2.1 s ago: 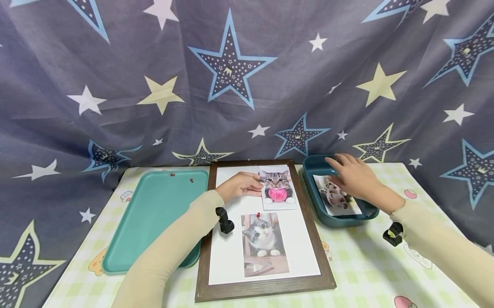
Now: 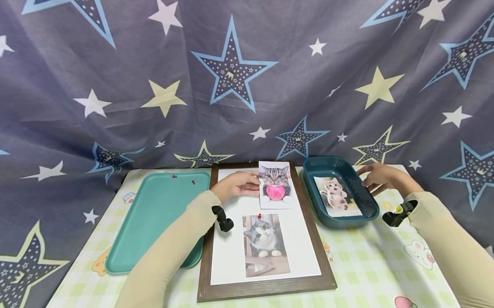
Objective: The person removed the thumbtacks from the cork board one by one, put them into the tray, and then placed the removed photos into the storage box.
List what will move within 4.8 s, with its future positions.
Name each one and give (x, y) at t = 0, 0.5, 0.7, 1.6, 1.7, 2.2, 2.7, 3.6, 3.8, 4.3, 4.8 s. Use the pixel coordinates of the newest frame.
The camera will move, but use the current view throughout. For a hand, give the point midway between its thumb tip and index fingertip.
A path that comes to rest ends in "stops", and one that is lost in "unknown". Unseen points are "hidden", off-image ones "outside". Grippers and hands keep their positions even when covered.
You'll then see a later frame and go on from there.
photo of tabby cat with pink heart: (276, 185) (275, 182) (276, 180) (283, 168) (285, 166) (292, 161) (298, 163) (314, 169) (317, 169) (322, 174) (326, 180)
left hand: (254, 178) (254, 175) (255, 172) (260, 160) (263, 158) (270, 152) (275, 154) (291, 158) (294, 159) (300, 164) (305, 170)

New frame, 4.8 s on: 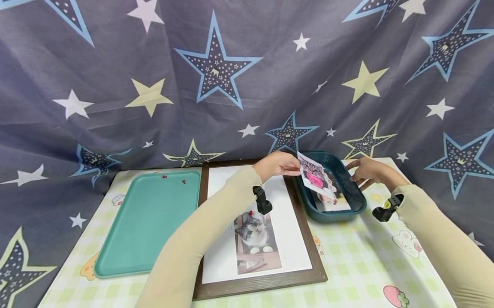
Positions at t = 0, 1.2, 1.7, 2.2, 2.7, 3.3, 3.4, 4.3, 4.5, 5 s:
photo of tabby cat with pink heart: (316, 175) (320, 181) stops

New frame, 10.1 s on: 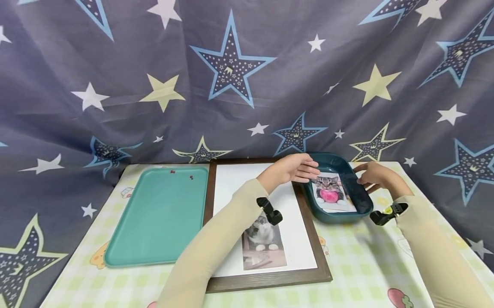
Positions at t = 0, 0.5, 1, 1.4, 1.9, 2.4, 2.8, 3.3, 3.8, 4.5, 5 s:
left hand: (308, 162) (275, 159) (258, 164) (253, 177) (254, 200) (255, 204) (253, 206) (253, 206) (253, 207) stops
right hand: (349, 176) (348, 167) (305, 148) (274, 168) (265, 187) (261, 209) (259, 230) (261, 237) (261, 239) (258, 240) (257, 242)

